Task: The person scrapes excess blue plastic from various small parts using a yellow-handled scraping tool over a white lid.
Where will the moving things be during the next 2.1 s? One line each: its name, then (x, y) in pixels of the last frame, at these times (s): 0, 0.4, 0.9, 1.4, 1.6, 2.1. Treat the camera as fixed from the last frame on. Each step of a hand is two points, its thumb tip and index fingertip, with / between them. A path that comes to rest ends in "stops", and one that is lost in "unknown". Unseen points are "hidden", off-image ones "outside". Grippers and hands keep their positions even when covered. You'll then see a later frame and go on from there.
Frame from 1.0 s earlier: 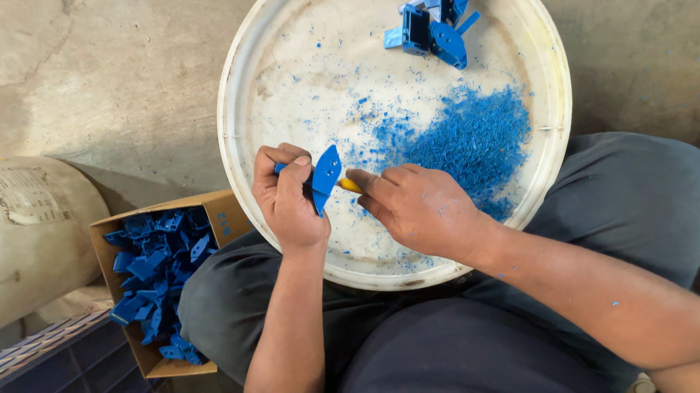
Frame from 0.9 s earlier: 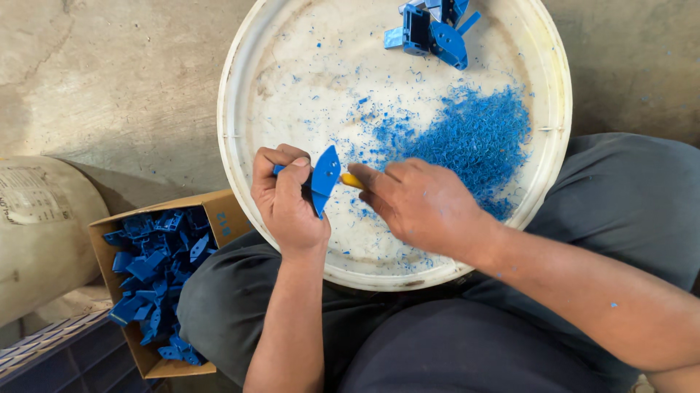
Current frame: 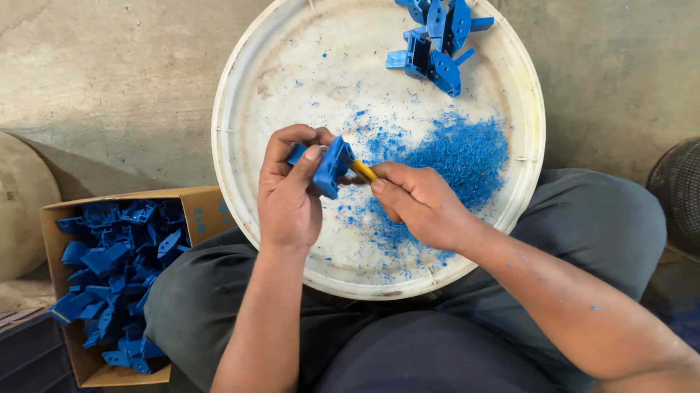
blue plastic part: (330, 166) (324, 176) (330, 180) (331, 182) (329, 182) (348, 165)
yellow-handled scraping knife: (364, 171) (358, 191) (348, 207) (353, 199) (348, 210) (401, 139)
left hand: (312, 148)/(311, 133) (311, 153)/(306, 160) (317, 159)/(310, 167) (318, 160)/(309, 169) (317, 160)/(309, 169) (334, 157)/(329, 160)
right hand: (372, 186)/(365, 191) (366, 203)/(367, 198) (361, 215)/(352, 210) (363, 213)/(365, 213) (362, 217)/(358, 211) (393, 170)/(388, 159)

